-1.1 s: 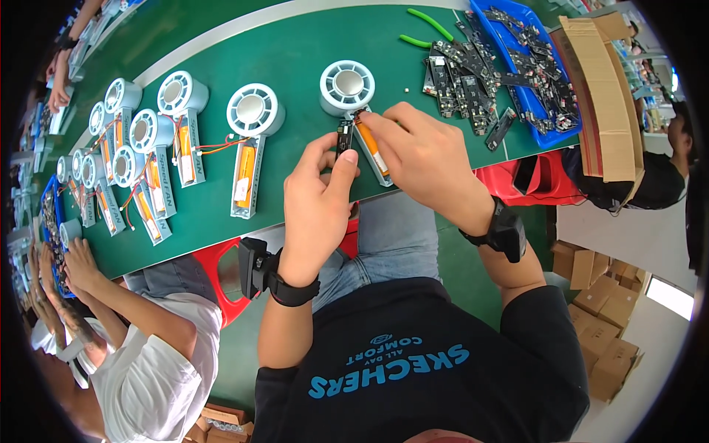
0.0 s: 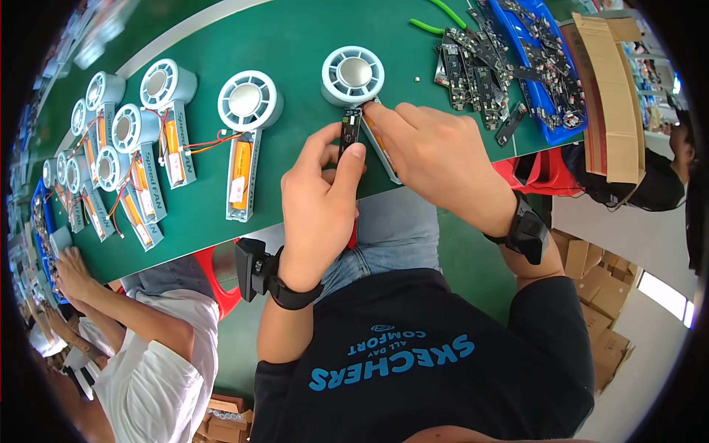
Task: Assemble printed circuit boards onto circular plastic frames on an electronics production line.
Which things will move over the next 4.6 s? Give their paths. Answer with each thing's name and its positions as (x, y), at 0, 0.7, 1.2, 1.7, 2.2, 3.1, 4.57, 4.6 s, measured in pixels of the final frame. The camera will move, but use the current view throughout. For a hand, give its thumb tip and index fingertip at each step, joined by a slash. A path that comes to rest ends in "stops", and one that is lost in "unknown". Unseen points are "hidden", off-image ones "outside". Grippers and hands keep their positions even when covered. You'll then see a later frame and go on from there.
light blue fan frame with orange battery: (360, 102) (389, 109) (382, 93) outside outside outside hidden hidden
black printed circuit board: (350, 132) (413, 153) (409, 134) (331, 7) outside outside hidden hidden
light blue fan frame with orange battery: (246, 135) (246, 135) (246, 135) (250, 109) (302, 116) (310, 94) stops
red plastic stool: (353, 236) (353, 236) (353, 236) (353, 236) (353, 236) (353, 236) (277, 376) (277, 375)
left hand: (358, 149)/(348, 136) (366, 123)/(365, 128) (381, 123)/(369, 128) (323, 127)/(302, 114) (313, 172)/(283, 142) (267, 274)/(267, 271) (258, 366)/(262, 359) (257, 363)/(260, 358)
right hand: (385, 133)/(376, 111) (391, 124)/(380, 105) (391, 114)/(385, 102) (368, 40)/(393, 38) outside (518, 145)/(521, 124) (635, 252)/(631, 243) (630, 260)/(626, 253)

